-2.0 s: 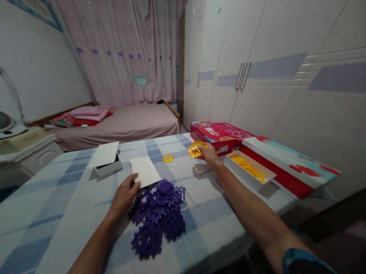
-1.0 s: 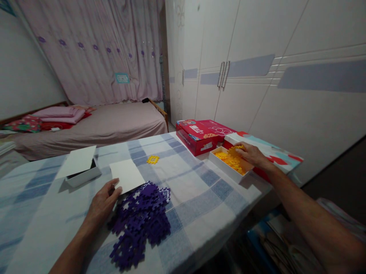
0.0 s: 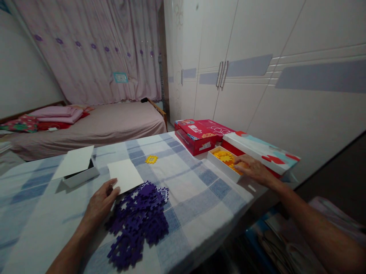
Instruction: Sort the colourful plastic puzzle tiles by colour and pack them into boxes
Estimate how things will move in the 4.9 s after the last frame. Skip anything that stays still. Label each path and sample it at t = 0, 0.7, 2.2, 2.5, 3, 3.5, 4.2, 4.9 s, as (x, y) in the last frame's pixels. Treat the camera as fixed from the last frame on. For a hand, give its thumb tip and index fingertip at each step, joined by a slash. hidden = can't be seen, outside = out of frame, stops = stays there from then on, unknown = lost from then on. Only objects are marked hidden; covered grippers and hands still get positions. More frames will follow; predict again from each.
single yellow puzzle tile: (152, 160) (152, 160) (152, 160) (152, 160) (152, 160) (154, 159) (220, 154) hidden
white printed cardboard lid: (125, 176) (125, 176) (125, 176) (125, 176) (125, 176) (125, 176) (124, 172) (135, 169)
left hand: (120, 187)/(117, 181) (119, 187)/(117, 181) (119, 187)/(116, 181) (119, 187)/(117, 181) (119, 187)/(118, 181) (120, 187)/(118, 180) (118, 186)/(115, 177) (128, 188)/(129, 175)
right hand: (236, 164)/(235, 164) (231, 159)/(229, 158) (235, 163)/(232, 161) (226, 158)/(223, 156) (155, 162)/(155, 154) (155, 163)/(156, 153) (216, 156)/(214, 149) (133, 176)/(126, 169)

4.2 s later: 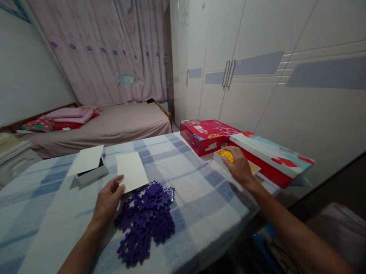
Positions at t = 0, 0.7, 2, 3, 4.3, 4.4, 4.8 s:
white printed cardboard lid: (132, 171) (143, 169) (234, 158) (242, 162) stops
small white box: (93, 174) (93, 174) (93, 174) (92, 166) (199, 171) (203, 173) (211, 171)
left hand: (126, 185)/(124, 176) (136, 187)/(137, 174) (137, 185)/(138, 182) (107, 164)/(84, 164) (201, 194)/(196, 176) (206, 199)/(203, 179) (125, 185)/(123, 179)
right hand: (223, 157)/(221, 150) (142, 176)/(135, 169) (230, 163)/(237, 153) (205, 177)/(202, 170) (203, 165)/(201, 161) (208, 167)/(205, 162) (213, 180)/(211, 168)

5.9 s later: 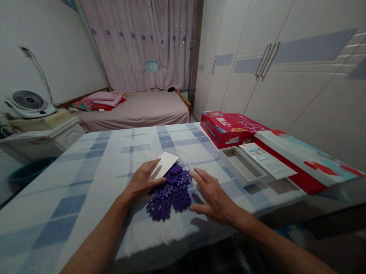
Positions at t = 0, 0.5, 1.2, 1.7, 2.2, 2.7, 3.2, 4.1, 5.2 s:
cardboard lid with light bulb picture: (164, 165) (146, 162) (141, 159) stops
bunch of purple puzzle tiles: hidden (176, 182) (177, 175) (235, 149) (239, 159) (244, 170) (244, 170) (244, 170) hidden
left hand: (164, 177)/(161, 160) (147, 160)/(145, 150) unknown
right hand: (193, 206)/(192, 174) (172, 204)/(169, 174) (177, 179)/(176, 172) (226, 151)/(229, 147) (222, 160)/(223, 151) (168, 174)/(172, 164) (173, 169)/(176, 164) (174, 168)/(177, 164) (215, 163)/(212, 158)

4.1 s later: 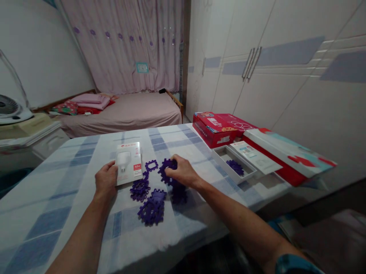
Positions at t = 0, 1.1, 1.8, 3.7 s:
bunch of purple puzzle tiles: (179, 193) (179, 193) (178, 193) (220, 150)
right hand: (167, 171)/(169, 167) (208, 163)/(204, 158) (180, 191)/(178, 177) (218, 148)/(222, 144)

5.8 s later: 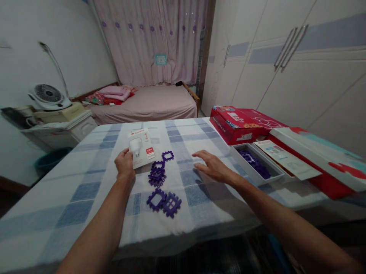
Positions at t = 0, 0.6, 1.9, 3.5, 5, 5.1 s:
bunch of purple puzzle tiles: (164, 202) (164, 202) (164, 202) (164, 202) (168, 195) (170, 194)
right hand: (197, 164)/(191, 157) (170, 156)/(169, 147) (163, 175)/(155, 165) (271, 171)/(260, 153) (166, 206)/(168, 189) (168, 204)/(170, 187)

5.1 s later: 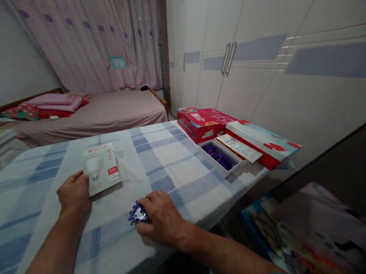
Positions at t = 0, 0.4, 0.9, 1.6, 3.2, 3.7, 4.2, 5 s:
cardboard lid with light bulb picture: (102, 169) (104, 169) (136, 164) (178, 165) (220, 156) (223, 155) (227, 154) (227, 154)
bunch of purple puzzle tiles: (138, 214) (214, 152) hidden hidden hidden hidden hidden hidden
left hand: (92, 177)/(86, 169) (92, 176)/(91, 175) (123, 166)/(122, 161) (169, 167)/(168, 159) unknown
right hand: (137, 226)/(139, 205) (210, 155)/(212, 146) (204, 177)/(203, 163) (223, 171)/(222, 169) (235, 166)/(237, 156) (252, 162)/(253, 155) (245, 170)/(254, 159) unknown

